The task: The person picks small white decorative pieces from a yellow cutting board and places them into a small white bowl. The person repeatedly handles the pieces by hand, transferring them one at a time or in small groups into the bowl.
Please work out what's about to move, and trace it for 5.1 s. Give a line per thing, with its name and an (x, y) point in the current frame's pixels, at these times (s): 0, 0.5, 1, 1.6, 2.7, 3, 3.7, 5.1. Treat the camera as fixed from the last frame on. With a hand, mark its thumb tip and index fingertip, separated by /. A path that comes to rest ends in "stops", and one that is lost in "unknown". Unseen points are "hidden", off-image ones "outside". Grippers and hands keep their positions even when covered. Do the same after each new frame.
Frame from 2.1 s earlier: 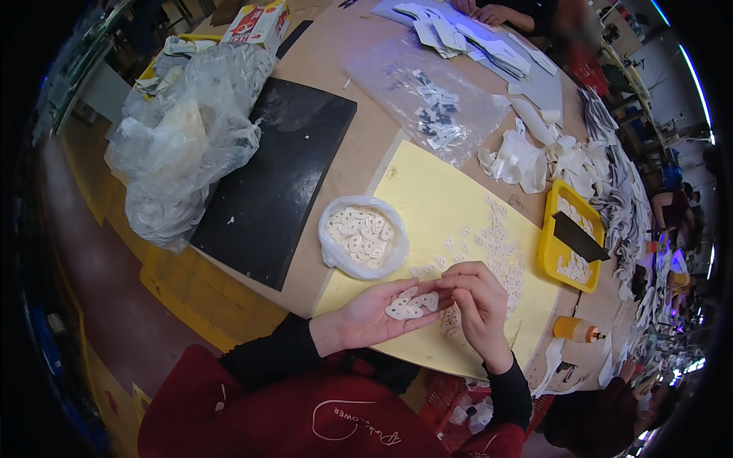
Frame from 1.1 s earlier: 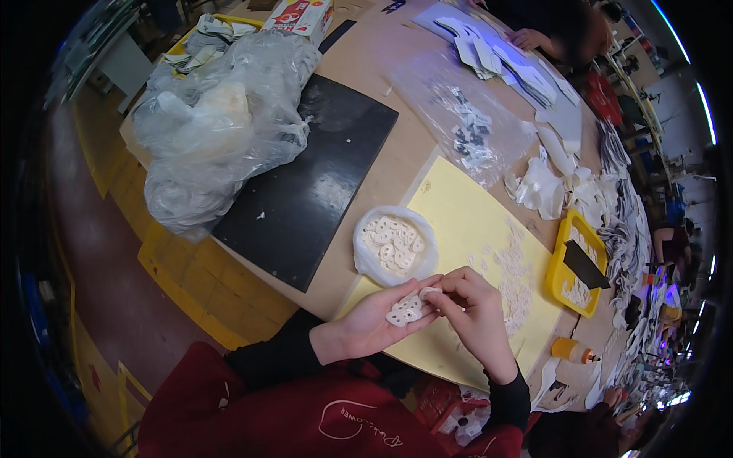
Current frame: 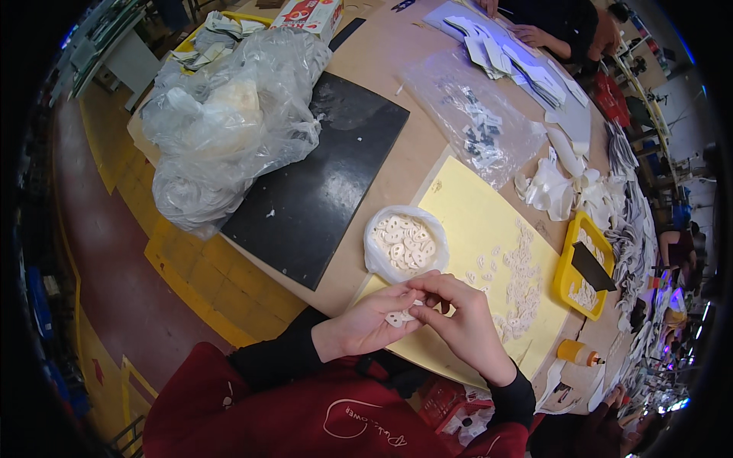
small handful of white decorative pieces: (401, 315) (398, 304) (397, 308) (371, 245) hidden hidden hidden hidden
large handful of white decorative pieces: (475, 329) (475, 329) (475, 329) (475, 329) (475, 329) (447, 338) (437, 322) (397, 320)
left hand: (414, 288)/(434, 284) (395, 260)/(434, 271) (405, 263)/(447, 275) (356, 198)/(408, 189) (448, 334)/(457, 332) (461, 307)/(474, 321) (449, 300)/(465, 303) (409, 292)/(432, 295)
right hand: (415, 313)/(413, 287) (429, 279)/(426, 248) (419, 324)/(409, 300) (486, 283)/(496, 253) (495, 315)/(503, 307) (445, 341)/(446, 326) (462, 324)/(466, 310) (432, 307)/(431, 283)

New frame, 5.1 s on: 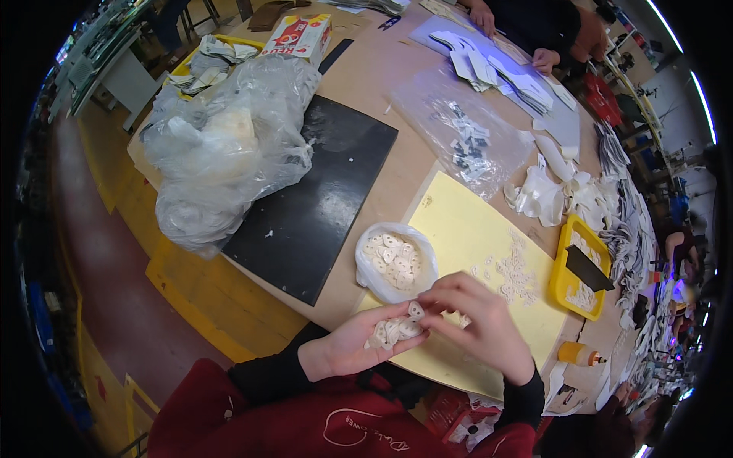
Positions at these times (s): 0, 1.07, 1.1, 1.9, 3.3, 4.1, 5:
large handful of white decorative pieces: (394, 331) (371, 321) (370, 321) (373, 319) (373, 316) (356, 301) (366, 299)
left hand: (404, 304)/(427, 305) (370, 288)/(400, 290) (368, 289)/(397, 291) (375, 283)/(399, 287) (380, 283)/(409, 284) (365, 267)/(396, 261) (377, 263)/(406, 255)
right hand: (427, 317)/(424, 293) (405, 296)/(398, 277) (399, 306)/(392, 287) (391, 309)/(389, 296) (404, 323)/(394, 300) (412, 266)/(412, 246) (410, 288)/(401, 267)

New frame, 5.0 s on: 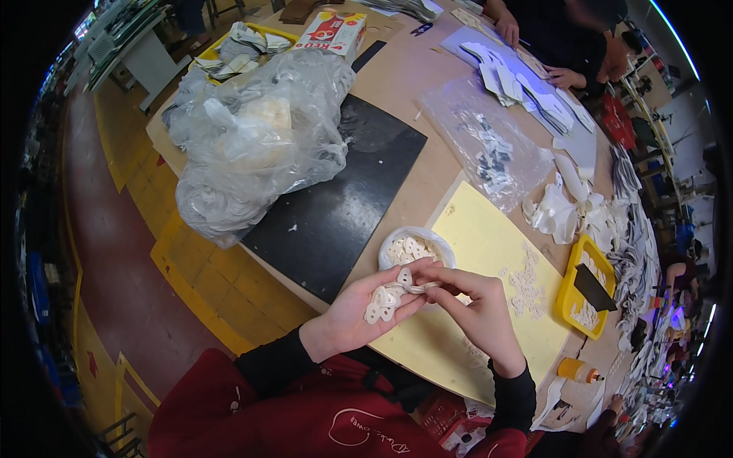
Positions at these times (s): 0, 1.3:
left hand: (398, 267)/(426, 260) (388, 279)/(417, 279)
right hand: (430, 293)/(423, 273) (410, 307)/(408, 276)

